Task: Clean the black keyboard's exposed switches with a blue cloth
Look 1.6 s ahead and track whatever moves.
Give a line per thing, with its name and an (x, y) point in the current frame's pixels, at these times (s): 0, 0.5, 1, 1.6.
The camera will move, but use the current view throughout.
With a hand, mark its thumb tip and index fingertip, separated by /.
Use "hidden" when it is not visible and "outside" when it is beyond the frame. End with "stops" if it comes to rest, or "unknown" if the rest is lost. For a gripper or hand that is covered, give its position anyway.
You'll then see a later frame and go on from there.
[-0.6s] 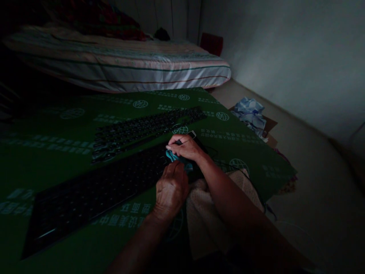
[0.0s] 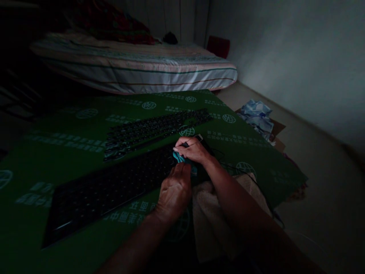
left hand: (183, 176)/(190, 171) (189, 185)/(190, 178) (183, 182)/(187, 182) (183, 184)/(188, 181)

